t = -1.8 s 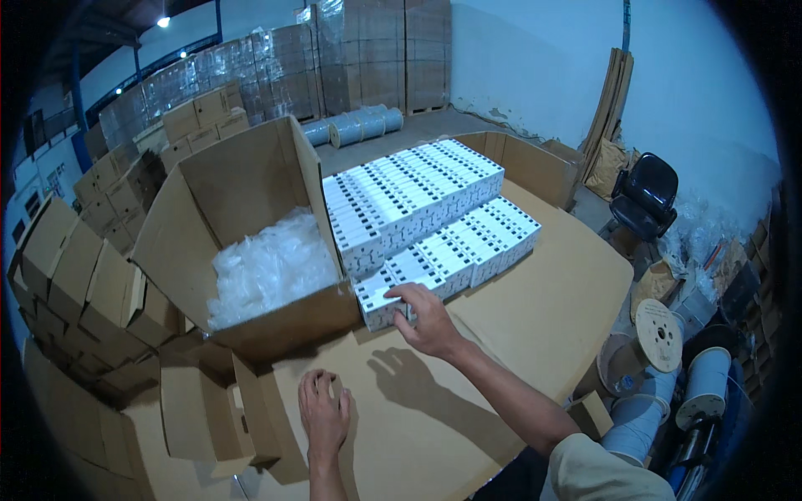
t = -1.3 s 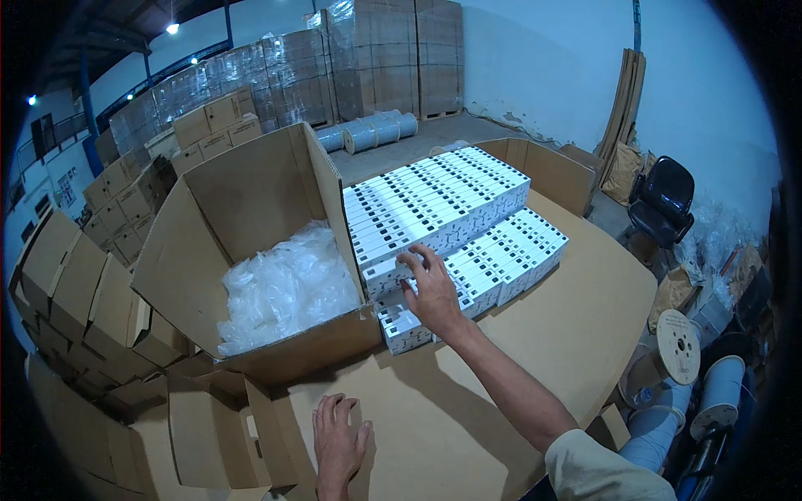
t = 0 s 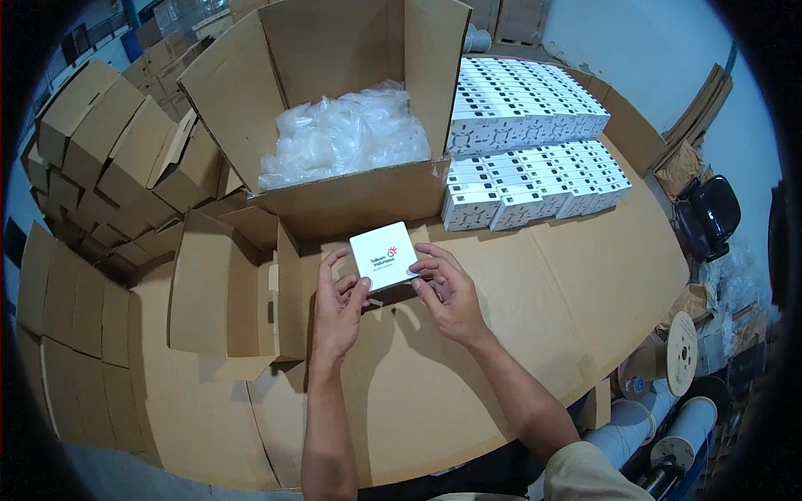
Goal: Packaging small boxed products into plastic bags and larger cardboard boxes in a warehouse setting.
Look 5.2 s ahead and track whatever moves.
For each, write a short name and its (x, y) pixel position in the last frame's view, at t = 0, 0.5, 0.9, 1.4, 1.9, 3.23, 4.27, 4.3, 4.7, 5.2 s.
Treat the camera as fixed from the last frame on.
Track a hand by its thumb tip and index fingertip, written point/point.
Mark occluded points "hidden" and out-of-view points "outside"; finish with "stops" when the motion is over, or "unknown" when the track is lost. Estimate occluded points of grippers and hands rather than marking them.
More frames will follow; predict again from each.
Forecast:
small white box with red logo: (383, 257) (391, 279) stops
clear plastic bag: hidden hidden hidden hidden hidden (371, 209) (397, 341) (398, 341) (400, 340) (414, 338)
left hand: (364, 278)/(356, 260) (370, 298)/(363, 279) (370, 302)/(361, 274) (366, 310)/(348, 266) (338, 117)/(327, 116) (330, 229)/(312, 216) (358, 320)/(365, 333) (357, 320)/(364, 334) (352, 318)/(357, 340) (397, 340)/(398, 320)
right hand: (415, 282)/(414, 269) (424, 289)/(427, 270) (424, 292)/(424, 268) (442, 287)/(436, 257) (445, 284)/(442, 258) (447, 273)/(446, 263) (425, 319)/(427, 311) (423, 322)/(425, 315) (453, 307)/(450, 309) (441, 314)/(442, 316)

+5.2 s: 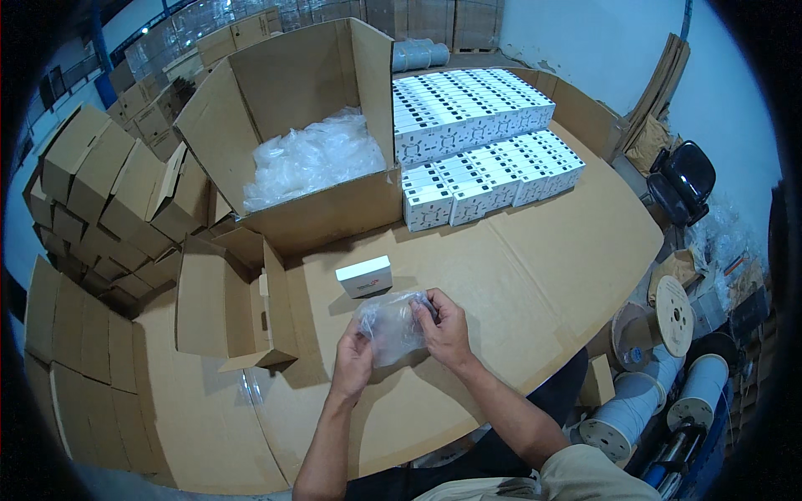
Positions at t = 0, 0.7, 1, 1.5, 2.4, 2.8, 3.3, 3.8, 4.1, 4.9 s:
clear plastic bag: (393, 328) (396, 325) (393, 325) (383, 335) (388, 341) (383, 337) (389, 353) (369, 319) (366, 330) (367, 339)
left hand: (378, 331)/(377, 314) (371, 330)/(373, 327) (356, 321)/(361, 318) (358, 320)/(359, 321) (344, 318)/(349, 325) (339, 318)/(345, 323) (370, 325)/(352, 318) (334, 316)/(343, 322) (331, 314)/(340, 322) (325, 318)/(332, 318)
right hand: (415, 304)/(416, 306) (429, 300)/(429, 300) (427, 299)/(427, 304) (402, 316)/(410, 320) (409, 311)/(410, 312) (409, 309)/(415, 306) (389, 323)/(386, 305) (405, 287)/(404, 287) (395, 296)/(398, 296) (385, 299)/(389, 305)

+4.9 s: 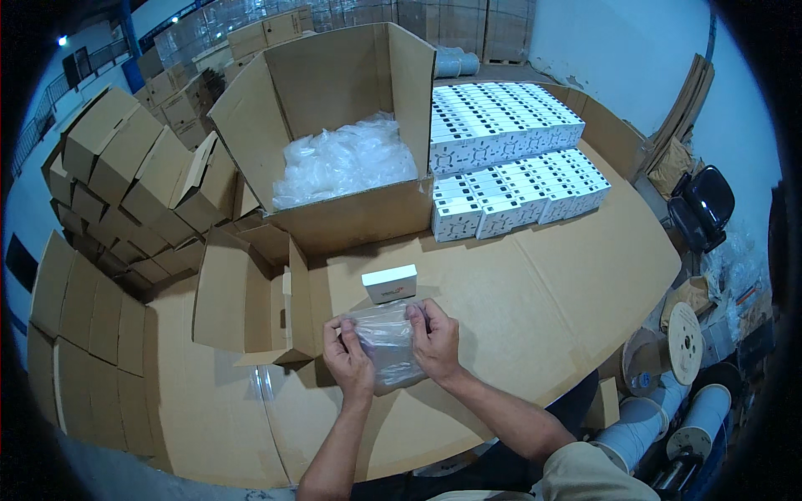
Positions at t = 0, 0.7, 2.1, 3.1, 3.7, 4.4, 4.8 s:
small white box with red logo: (390, 283) (390, 283) (390, 283) (390, 283) (390, 285) (404, 253) (397, 280)
clear plastic bag: (386, 346) (388, 340) (392, 347) (390, 340) (393, 329) stops
left hand: (346, 321)/(352, 322) (347, 320)/(342, 318) (396, 335)/(370, 322) (409, 347)/(391, 329) (408, 344)/(384, 328) stops
right hand: (408, 307)/(410, 313) (412, 300)/(411, 306) (410, 331)/(410, 323) (398, 315)/(390, 305) (416, 289)/(407, 265) (434, 265)/(444, 251) (429, 276)/(438, 264)

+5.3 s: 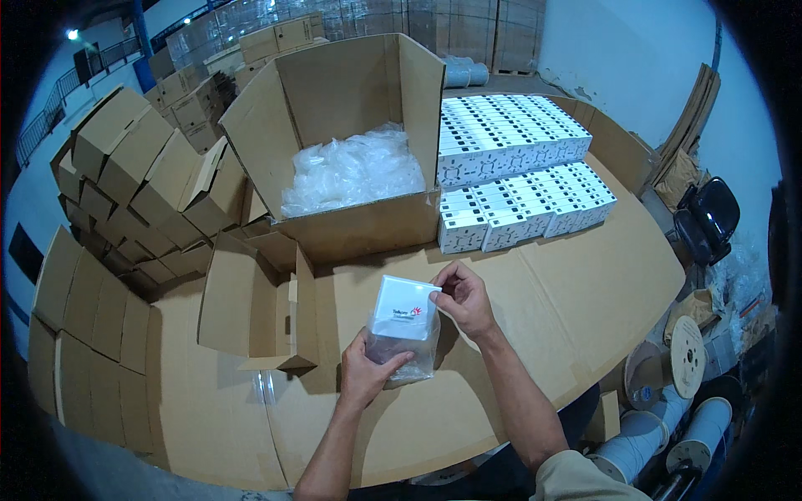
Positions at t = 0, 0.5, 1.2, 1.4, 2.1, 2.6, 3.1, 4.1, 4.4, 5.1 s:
small white box with red logo: (405, 308) (394, 320) (390, 312) (394, 319) (387, 313) (391, 318) (395, 319) (390, 319) (400, 318) (383, 322)
clear plastic bag: (402, 343) (399, 338) (390, 311) (393, 314) (387, 310) (391, 317) (395, 314) (389, 318) (400, 318) (382, 322)
left hand: (411, 354)/(390, 331) (390, 329)/(385, 325) (377, 301)/(375, 299) (372, 299)/(378, 298) (352, 296)/(369, 286) (382, 311)/(381, 304) (372, 302)/(361, 308) (368, 305)/(352, 301) (395, 324)/(395, 310) (391, 325)/(370, 300)
right hand: (431, 294)/(439, 285) (416, 295)/(419, 288) (407, 294)/(402, 292) (410, 292)/(404, 293) (402, 309)/(397, 285) (409, 308)/(401, 302) (412, 300)/(418, 300) (405, 318)/(399, 302) stops

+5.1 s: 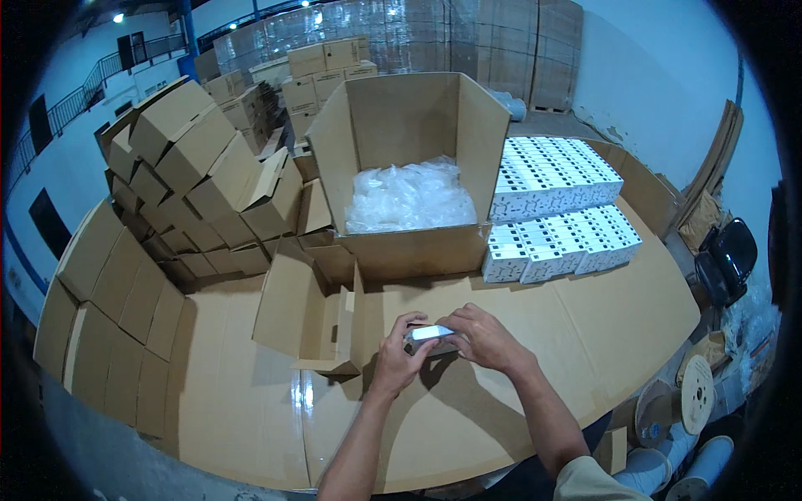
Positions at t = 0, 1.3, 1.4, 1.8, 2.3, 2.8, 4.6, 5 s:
small white box with red logo: (430, 338) (330, 265) stops
clear plastic bag: (430, 338) (329, 263) stops
small white box with red logo: hidden hidden hidden hidden hidden hidden (617, 215) (537, 272)
left hand: (434, 343)/(417, 318) (416, 388)/(409, 370) (417, 389)/(409, 370) (418, 388)/(410, 371) (416, 384)/(412, 365) (426, 330)/(420, 309) (430, 328)/(422, 308) (426, 324)/(422, 309)
right hand: (450, 337)/(440, 322) (352, 264)/(345, 254) (352, 265)/(346, 258) (355, 272)/(353, 269) (435, 295)/(421, 267) (564, 267)/(559, 248) (621, 223)/(624, 210) (547, 280)/(551, 261)

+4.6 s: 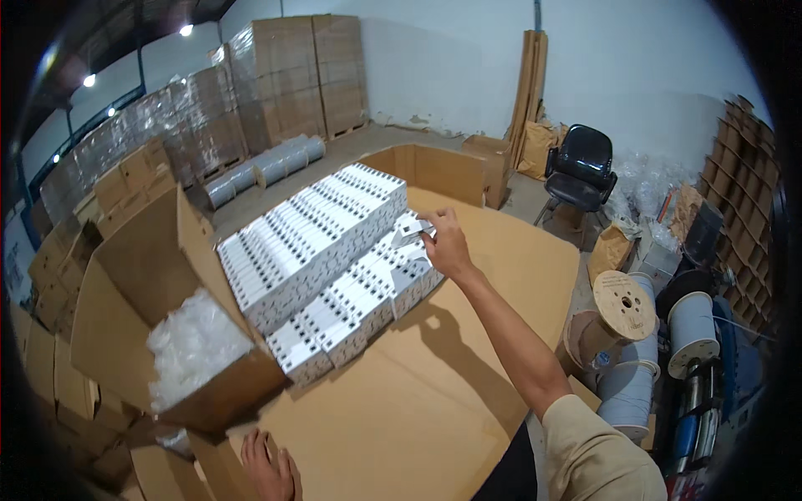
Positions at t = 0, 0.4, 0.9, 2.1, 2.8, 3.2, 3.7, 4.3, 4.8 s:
small white box with red logo: (412, 230) (334, 364) (272, 435) (277, 444) stops
clear plastic bag: hidden hidden hidden hidden hidden (210, 289) (164, 269) (164, 305) (169, 292)
left hand: (283, 452)/(266, 437) (275, 453)/(265, 439) (261, 450)/(261, 442) (280, 475)/(251, 451) (203, 317)/(195, 304) (208, 288)/(205, 283) (145, 256)/(145, 260) (148, 286)/(147, 299) (163, 290)/(160, 283)
right hand: (423, 235)/(420, 220) (352, 364)/(341, 346) (301, 447)/(287, 433) (320, 428)/(302, 409) (319, 417)/(308, 402) stops

